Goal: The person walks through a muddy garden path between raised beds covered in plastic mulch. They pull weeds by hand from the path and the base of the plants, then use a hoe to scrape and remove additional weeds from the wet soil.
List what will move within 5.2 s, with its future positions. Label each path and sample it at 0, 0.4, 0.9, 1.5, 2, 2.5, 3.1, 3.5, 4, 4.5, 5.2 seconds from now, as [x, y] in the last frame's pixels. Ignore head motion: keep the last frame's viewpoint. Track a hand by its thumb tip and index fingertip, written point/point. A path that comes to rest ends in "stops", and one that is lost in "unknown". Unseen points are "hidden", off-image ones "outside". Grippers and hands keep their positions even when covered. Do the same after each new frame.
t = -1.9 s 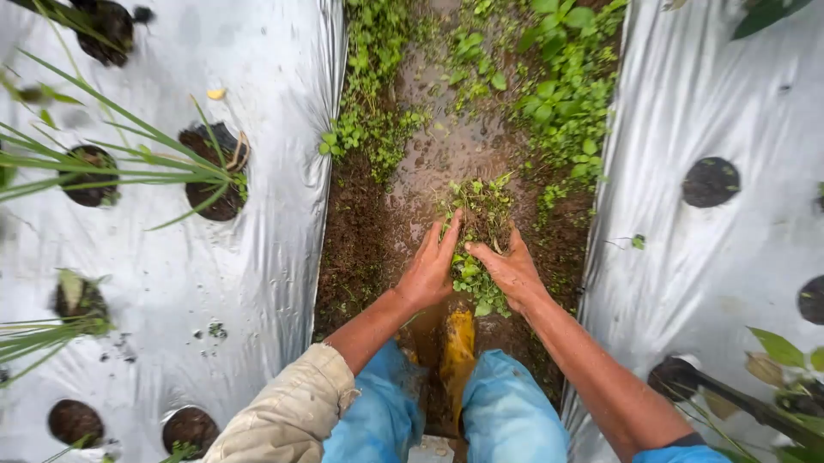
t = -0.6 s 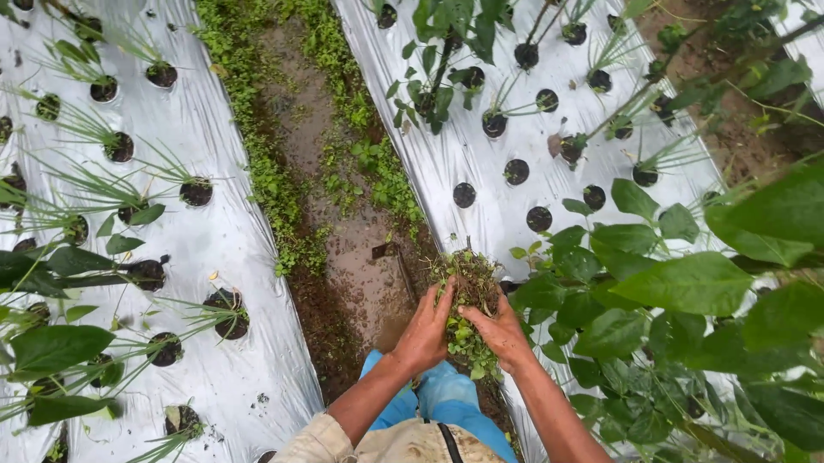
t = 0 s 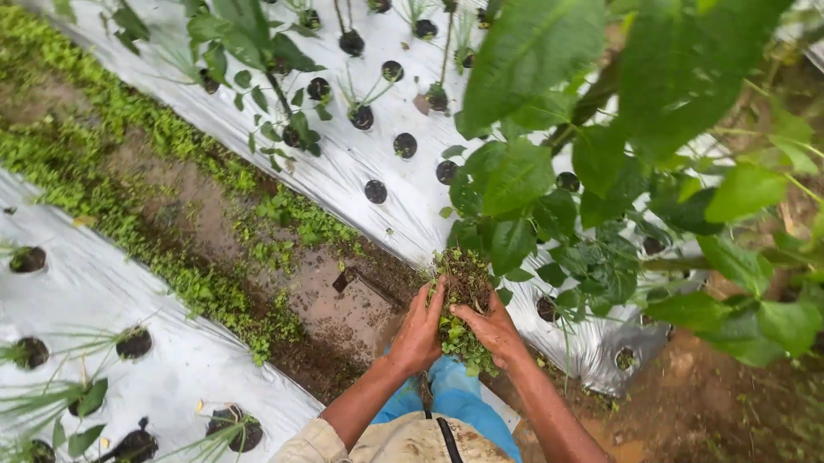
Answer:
bundle of muddy weeds: [463, 301] [499, 335] [568, 377] [631, 411] [643, 423] [646, 433] outside outside outside outside outside
left hand: [424, 338]/[441, 277] [480, 362]/[522, 317] [577, 403]/[642, 376] [688, 426]/[772, 421] [706, 431]/[806, 445] [719, 435]/outside outside outside outside outside outside
right hand: [446, 301]/[494, 291] [515, 343]/[551, 352] [638, 402]/[645, 417] [738, 443]/outside outside outside outside outside outside outside outside

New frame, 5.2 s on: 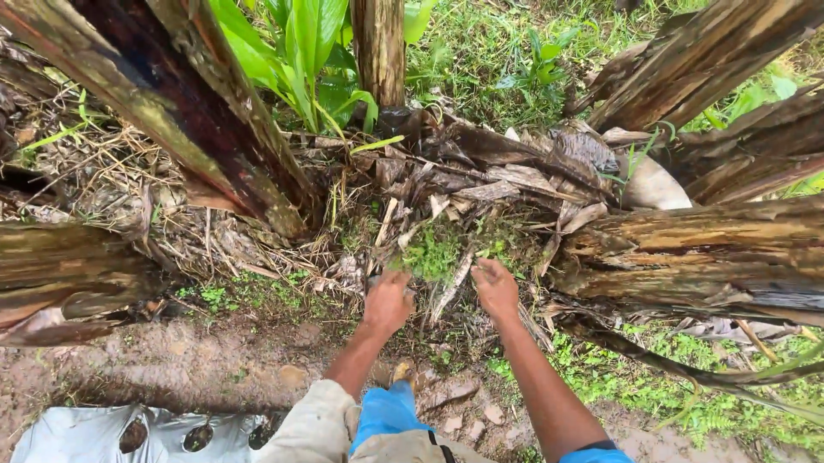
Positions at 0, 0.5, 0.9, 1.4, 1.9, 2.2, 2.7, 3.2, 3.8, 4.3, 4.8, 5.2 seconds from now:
left hand: [409, 295]/[411, 278] [361, 341]/[358, 341] [340, 423]/[305, 377] outside outside outside outside outside outside outside outside outside
right hand: [472, 270]/[478, 262] [473, 303]/[478, 302] [477, 339]/[476, 293] [538, 380]/[535, 358] [511, 367]/[507, 352] [482, 375]/[476, 360] [427, 444]/[425, 433] outside [392, 449]/[371, 428] [391, 413]/[380, 399] [378, 460]/[369, 444] outside

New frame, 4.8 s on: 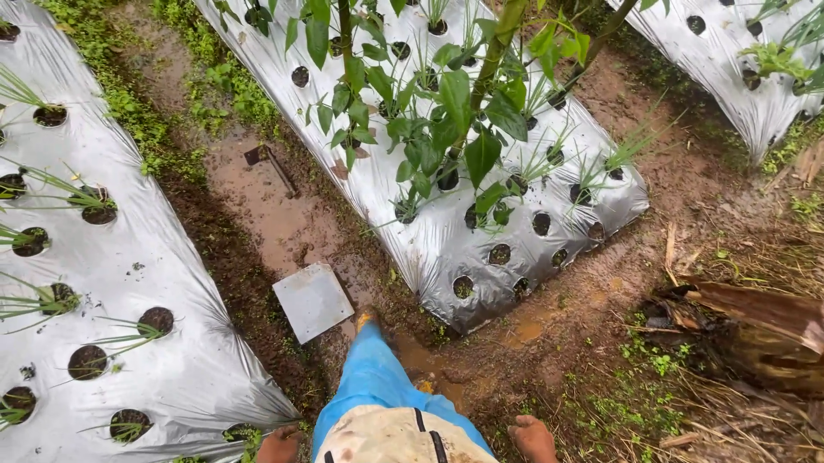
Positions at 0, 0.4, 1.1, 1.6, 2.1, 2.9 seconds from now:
left hand: [301, 431]/[297, 431] [290, 392]/[284, 396] [252, 336]/[252, 341] [238, 330]/[241, 349] [245, 348]/[240, 349] [209, 249]/[211, 258]
right hand: [509, 424]/[517, 420] [495, 398]/[503, 397] [457, 315]/[462, 313] [452, 312]/[458, 310] [436, 274]/[439, 274] [369, 171]/[376, 169]

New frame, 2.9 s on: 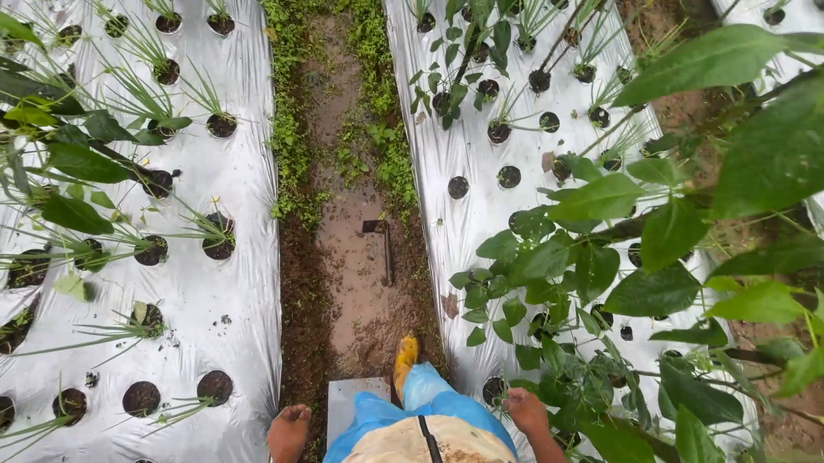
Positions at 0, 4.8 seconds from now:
small hand hoe: [386, 248] [377, 233]
right hand: [501, 399]/[507, 392] [381, 241]/[394, 242]

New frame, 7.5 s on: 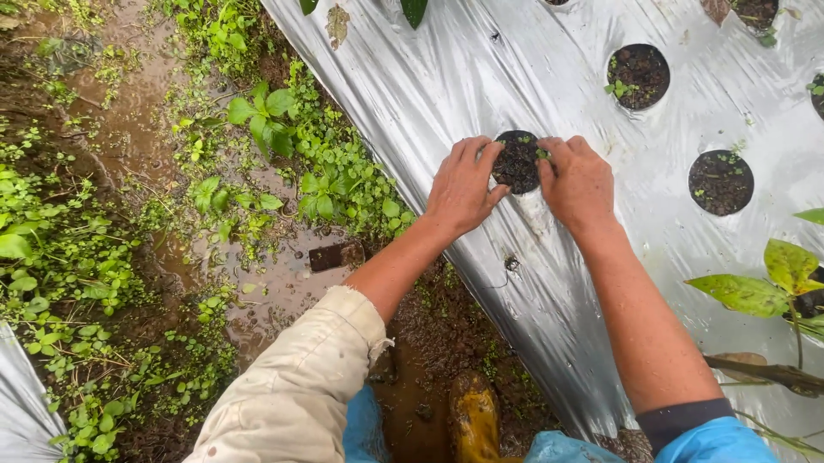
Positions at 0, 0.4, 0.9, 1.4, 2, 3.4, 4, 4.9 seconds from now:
handful of small weed sprigs: [541, 153] [540, 142] [531, 136] [531, 131] [505, 160] [633, 102] [684, 88] [619, 59]
left hand: [504, 186]/[500, 150] [503, 189]/[495, 146] [502, 188]/[494, 148] [502, 189]/[494, 147] [498, 191]/[492, 149] [561, 159]/[562, 129] [604, 143]/[607, 91] [603, 142]/[606, 90]
right hand: [546, 162]/[544, 146] [544, 142]/[543, 141] [524, 137]/[524, 138] [527, 130]/[522, 135] [506, 166]/[509, 165] [627, 104]/[638, 102] [679, 87]/[673, 89] [618, 60]/[620, 63]

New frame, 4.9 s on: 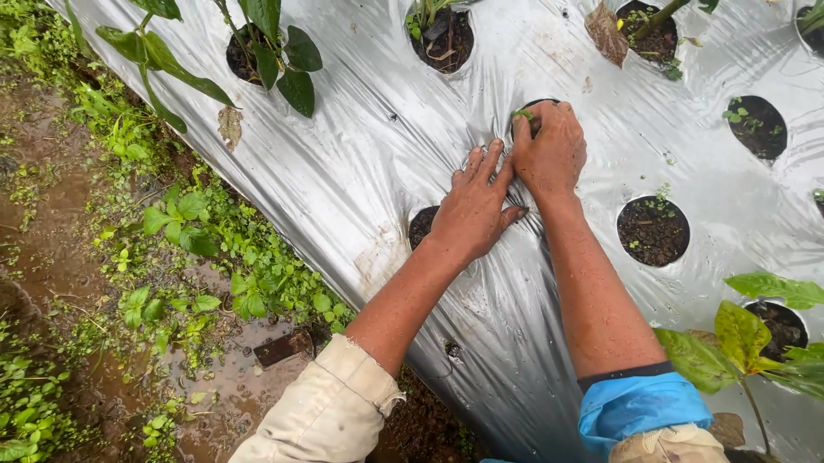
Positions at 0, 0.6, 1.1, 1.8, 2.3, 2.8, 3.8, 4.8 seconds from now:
handful of small weed sprigs: [524, 117] [530, 129] [497, 84] [451, 11] [449, 43] [416, 22] [416, 118] [346, 273]
left hand: [522, 208]/[514, 155] [512, 207]/[509, 159] [445, 136]/[439, 88] [447, 135]/[440, 85] [445, 134]/[439, 86] [446, 134]/[439, 84] [391, 198]/[396, 164] [312, 396]/[312, 367]
right hand: [523, 119]/[526, 120] [529, 129]/[533, 132] [494, 78]/[495, 79] [455, 19]/[455, 12] [463, 40]/[458, 36] [416, 27]/[417, 23] [409, 115]/[403, 110] [350, 306]/[351, 306]

